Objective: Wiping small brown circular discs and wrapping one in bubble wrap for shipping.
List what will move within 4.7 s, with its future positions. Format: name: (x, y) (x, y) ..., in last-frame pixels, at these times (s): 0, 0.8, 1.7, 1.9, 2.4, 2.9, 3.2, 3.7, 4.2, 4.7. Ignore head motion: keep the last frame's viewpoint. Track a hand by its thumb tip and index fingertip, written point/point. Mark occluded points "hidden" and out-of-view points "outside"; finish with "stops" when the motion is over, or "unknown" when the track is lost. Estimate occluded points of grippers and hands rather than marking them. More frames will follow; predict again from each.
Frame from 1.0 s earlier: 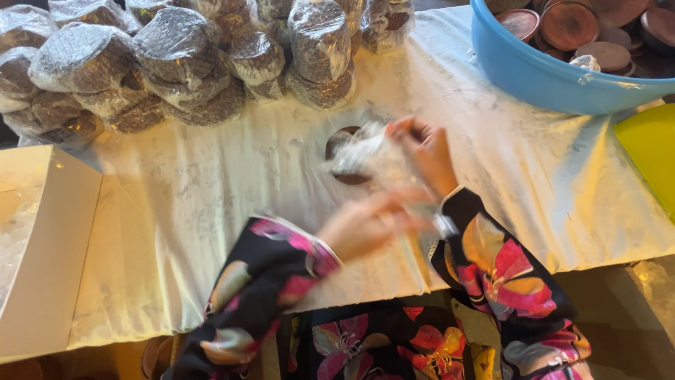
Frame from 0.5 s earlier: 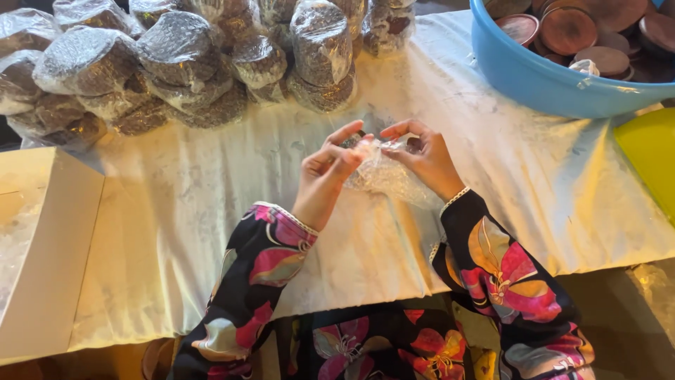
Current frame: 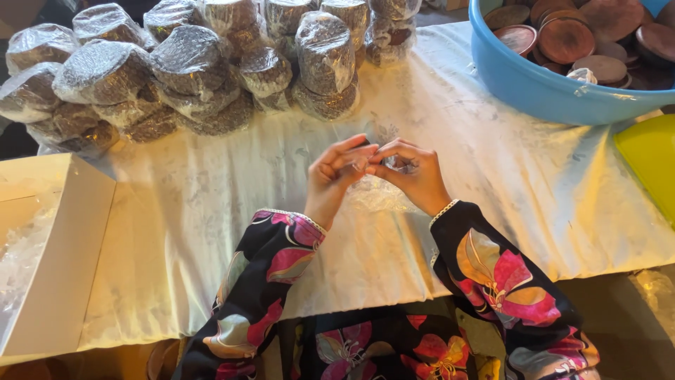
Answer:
clear bubble wrap sheet: (378, 187) (380, 186) (375, 195) (373, 195) (375, 195) (397, 184) (414, 159) (395, 177) (415, 153) (416, 134)
left hand: (362, 162)/(361, 140) (285, 127)/(279, 111) outside outside outside (369, 176)/(361, 158) (385, 158)/(377, 148) (363, 145)/(361, 137) (379, 161)/(358, 128) (341, 141)/(340, 142)
right hand: (370, 170)/(375, 161) (383, 156)/(383, 150) (380, 164)/(381, 159) (380, 164)/(381, 159) (382, 163)/(383, 158) (406, 157)/(405, 147) (422, 137)/(427, 126) (403, 159)/(409, 148) (436, 133)/(443, 116) (498, 88)/(496, 87)

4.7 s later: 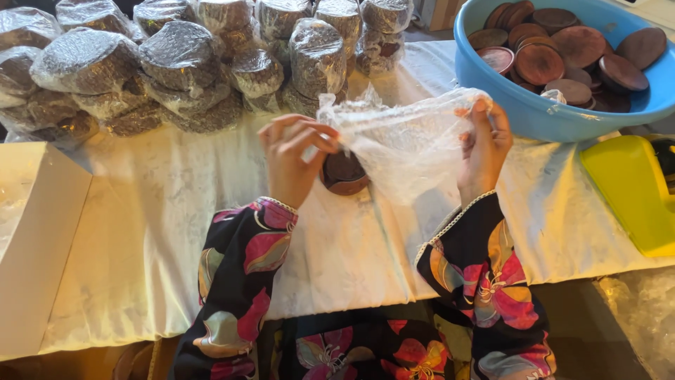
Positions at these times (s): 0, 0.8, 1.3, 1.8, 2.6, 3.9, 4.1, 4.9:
clear bubble wrap sheet: (405, 142) (387, 133) (359, 138) (352, 139) (367, 159) (349, 169) (353, 164) (351, 171)
left hand: (335, 144)/(334, 145) (324, 135)/(299, 97) (374, 189)/(372, 142) (367, 154)/(343, 115) (366, 162)/(360, 148) (381, 168)/(378, 165) (360, 150)/(359, 146) (302, 121)/(300, 120)
right hand: (480, 105)/(478, 104) (452, 128)/(463, 101) (380, 168)/(382, 149) (399, 149)/(391, 146) (400, 154)/(399, 148) (398, 145)/(401, 142) (396, 151)/(389, 138) (379, 168)/(381, 150)

